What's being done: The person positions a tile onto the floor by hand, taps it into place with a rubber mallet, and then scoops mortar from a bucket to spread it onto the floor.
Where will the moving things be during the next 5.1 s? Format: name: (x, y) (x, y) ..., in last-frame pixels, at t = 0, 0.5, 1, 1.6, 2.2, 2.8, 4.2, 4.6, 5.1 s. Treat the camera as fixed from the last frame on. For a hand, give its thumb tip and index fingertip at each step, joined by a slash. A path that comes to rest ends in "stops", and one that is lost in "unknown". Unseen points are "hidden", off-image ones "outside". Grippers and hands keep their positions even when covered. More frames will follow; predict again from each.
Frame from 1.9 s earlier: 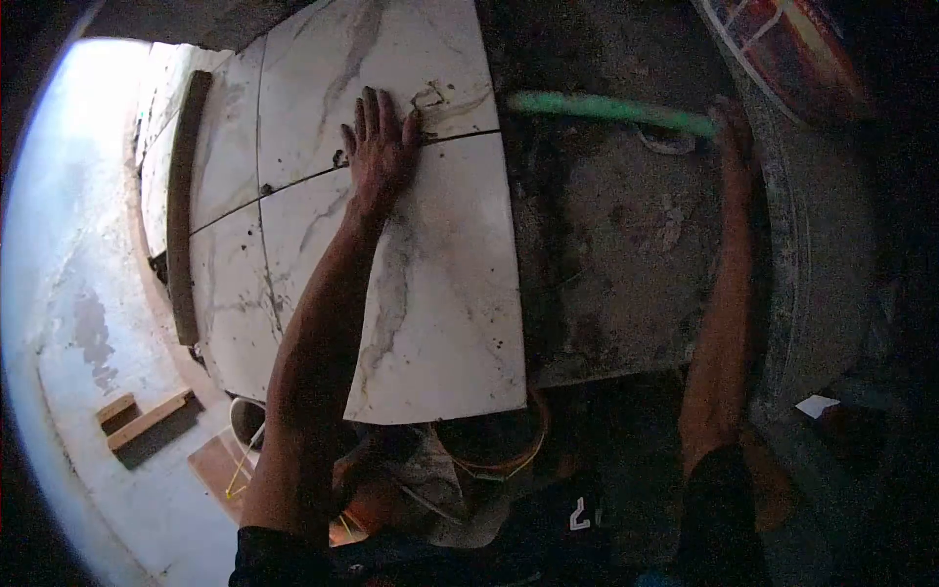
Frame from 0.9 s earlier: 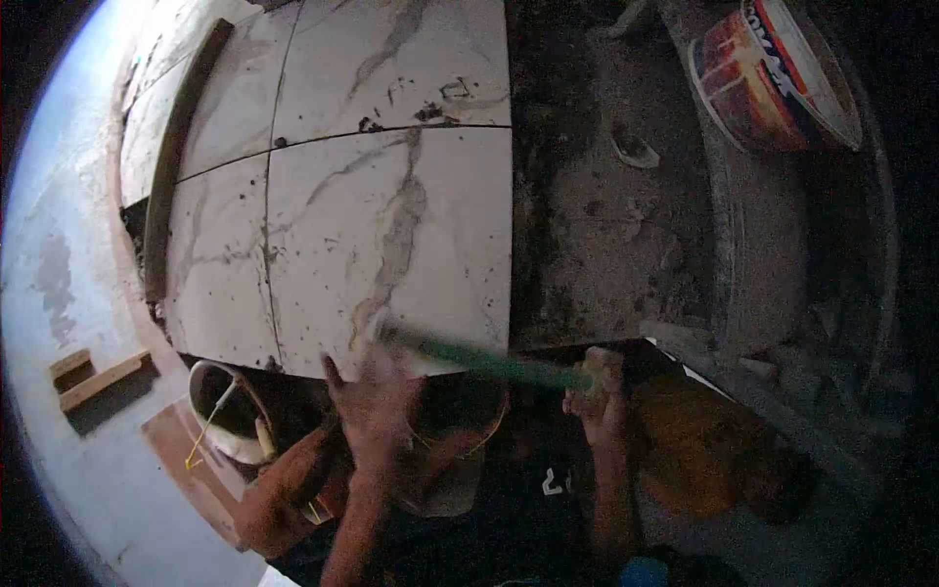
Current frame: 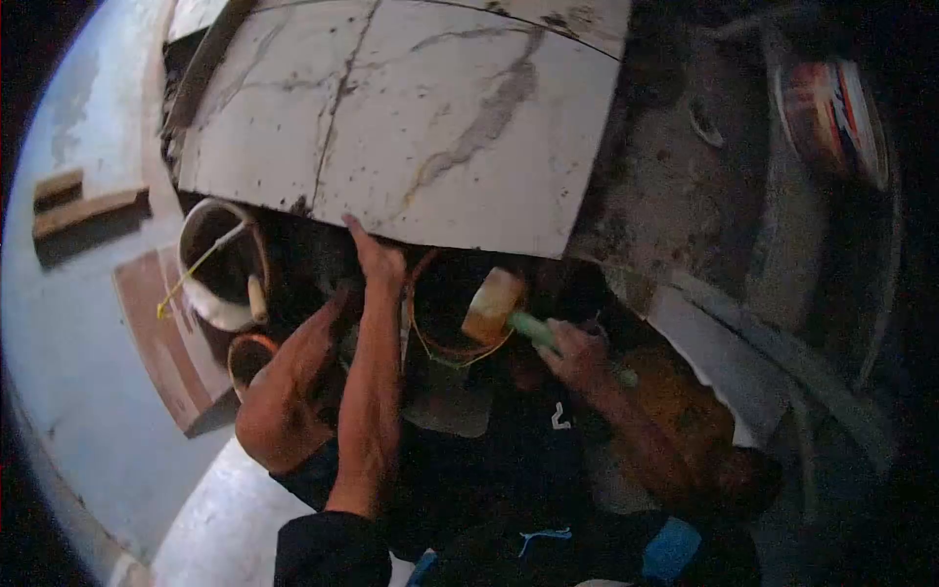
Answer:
rubber mallet with green handle: (537, 332) (467, 312) (455, 296) (559, 289) (567, 133) (544, 150) (312, 46) (293, 42) (291, 37)
left hand: (345, 215)/(371, 195) (344, 192)/(369, 198) (348, 192)/(367, 196) (463, 132)/(423, 99) (485, 70)/(463, 34) unknown
right hand: (545, 339)/(557, 316) (478, 327)/(475, 299) (463, 304)/(461, 278) (545, 299)/(555, 284) (562, 144)/(575, 134) (540, 167)/(553, 159) (297, 52)/(315, 44) (279, 48)/(300, 38) (273, 48)/(295, 34)

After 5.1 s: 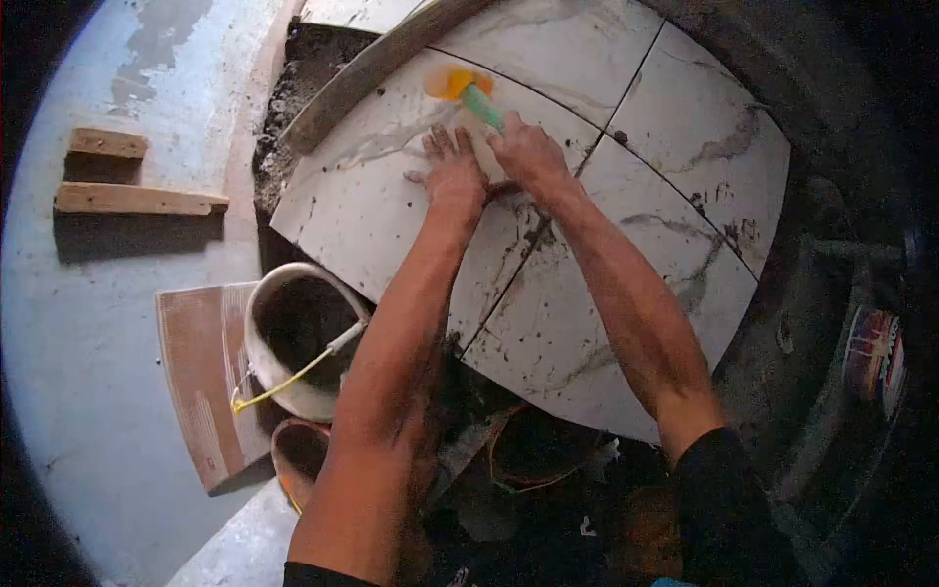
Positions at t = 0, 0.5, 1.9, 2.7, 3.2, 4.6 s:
rubber mallet with green handle: (505, 129) (502, 127) (663, 346) (658, 360) (678, 339) (695, 446)
left hand: (494, 180)/(460, 129) (510, 185)/(458, 129) (635, 286)/(581, 207) (616, 321)/(535, 280) (589, 331)/(497, 301) outside/(589, 550)
right hand: (482, 132)/(506, 125) (481, 125)/(504, 123) (690, 382)/(692, 369) (665, 395)/(665, 385) (666, 400)/(673, 381) (380, 349)/(364, 343)

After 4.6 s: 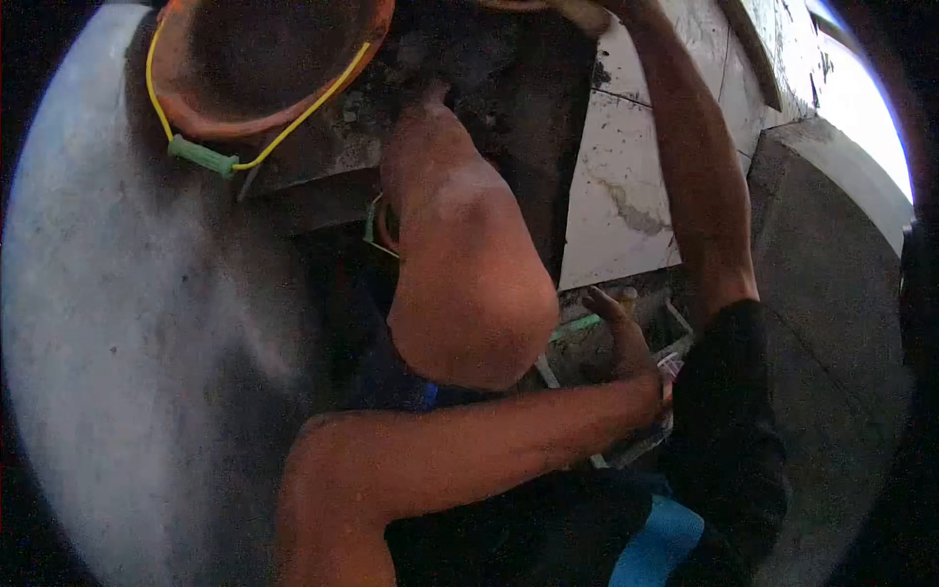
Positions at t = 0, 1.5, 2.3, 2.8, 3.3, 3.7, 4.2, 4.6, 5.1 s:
metal trowel with wooden handle: hidden hidden (455, 248) (449, 258) (456, 263) (464, 248) (436, 253) (420, 230) (438, 254)
left hand: (589, 382)/(596, 333) (374, 222)/(365, 223) (366, 217)/(355, 213) (363, 218)/(348, 219) (366, 216)/(352, 215) (366, 216)/(350, 216) (359, 222)/(348, 215) (353, 214)/(345, 210) (379, 213)/(362, 205)
right hand: (579, 18)/outside (451, 273)/(453, 265) (450, 277)/(459, 267) (452, 281)/(460, 280) (469, 282)/(478, 278) (479, 272)/(481, 275) (447, 272)/(450, 267) (426, 254)/(425, 255) (441, 284)/(445, 281)

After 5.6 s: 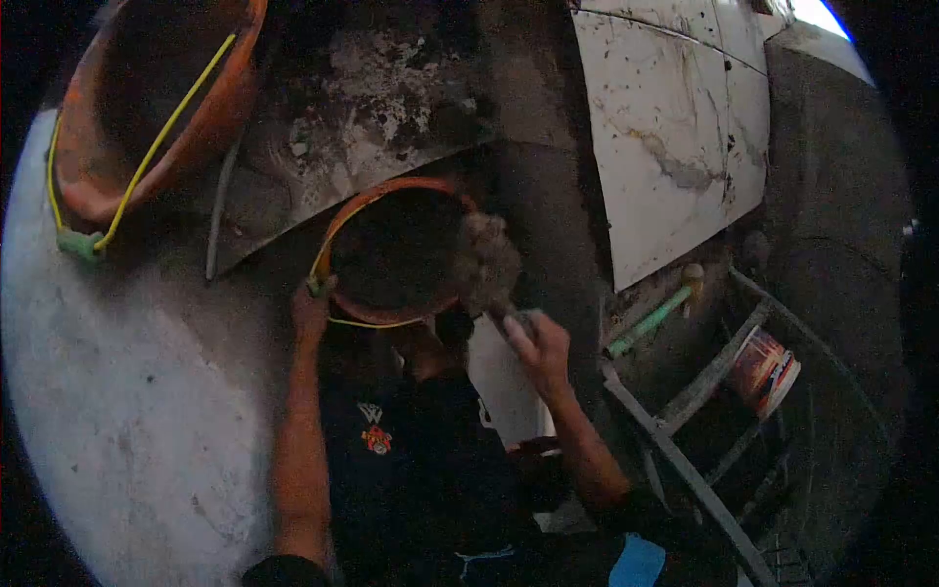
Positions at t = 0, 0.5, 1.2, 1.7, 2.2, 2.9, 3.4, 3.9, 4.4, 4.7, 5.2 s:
metal trowel with wooden handle: (494, 286) (412, 341) (445, 288) (403, 289) (449, 293) (579, 297) (517, 160) (528, 65) (561, 117) (572, 159) (577, 165)
left hand: (335, 277)/(321, 279) (306, 335)/(299, 329) (313, 307)/(302, 288) (331, 306)/(311, 274) (309, 302)/(302, 283) (306, 325)/(300, 313) (307, 334)/(304, 321) (316, 352)/(314, 337) (324, 358)/(324, 348) stops
right hand: (506, 326)/(517, 321) (465, 356)/(478, 345) (472, 312)/(482, 296) (425, 313)/(427, 297) (471, 332)/(485, 319) (576, 329)/(564, 330) (501, 186)/(516, 193) (499, 94)/(509, 104) (522, 147)/(525, 156) (529, 202)/(542, 205) (534, 200)/(543, 204)

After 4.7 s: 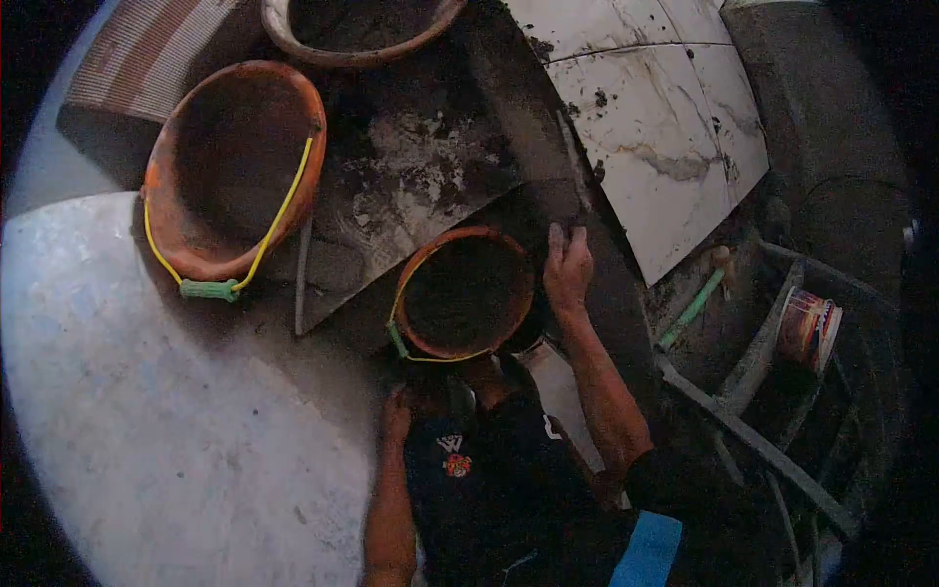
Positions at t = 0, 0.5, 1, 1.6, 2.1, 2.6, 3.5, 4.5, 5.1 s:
metal trowel with wooden handle: (578, 183) (581, 188) (547, 148) (499, 308) (465, 313) (546, 322) (571, 249) (501, 317) (468, 327)
left hand: (404, 394)/(403, 388) (405, 392)/(402, 385) (404, 392)/(403, 386) (416, 351)/(399, 340) (407, 353)/(398, 340) (385, 372)/(377, 359) (398, 380)/(396, 370) (412, 353)/(391, 331) (396, 356)/(394, 336)
right hand: (553, 226)/(565, 227) (554, 223)/(565, 226) (523, 180)/(526, 183) (517, 327)/(526, 323) (494, 332)/(499, 326) (570, 354)/(582, 350) (569, 284)/(579, 284) (513, 327)/(522, 320) (493, 339)/(491, 329)

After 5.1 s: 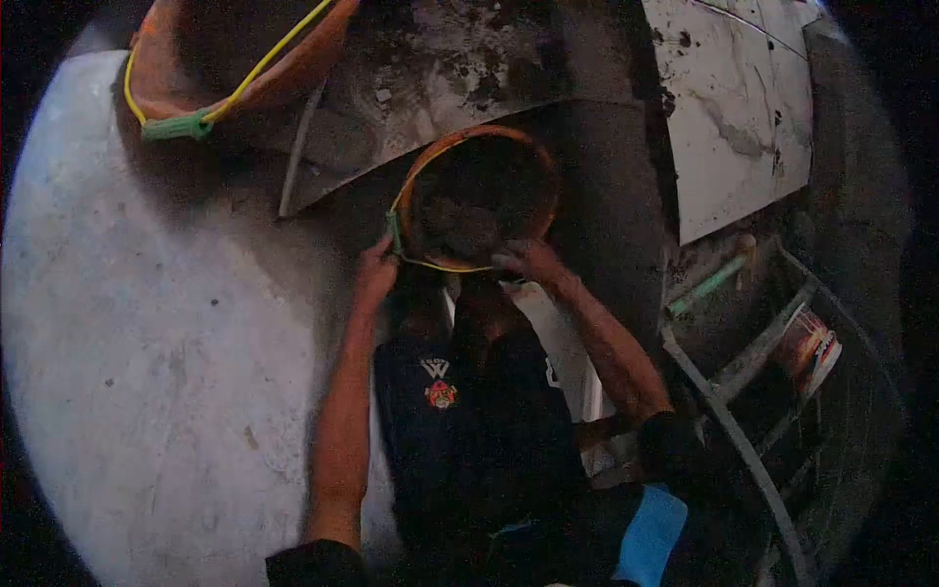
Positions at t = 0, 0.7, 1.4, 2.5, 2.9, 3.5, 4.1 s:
metal trowel with wooden handle: (477, 239) (601, 339) (654, 305) (671, 275) (628, 206) (635, 243) (660, 283)
left hand: (388, 258)/(389, 235) (371, 298)/(367, 286) (382, 290)/(375, 273) (388, 302)/(386, 292) (389, 320)/(381, 300) (372, 354)/(368, 340) (385, 343)/(380, 329)
right hand: (502, 258)/(501, 247) (628, 381)/(638, 369) (660, 353)/(666, 345) (649, 310)/(657, 312) (614, 237)/(618, 245) (623, 272)/(631, 271) (653, 324)/(661, 317)

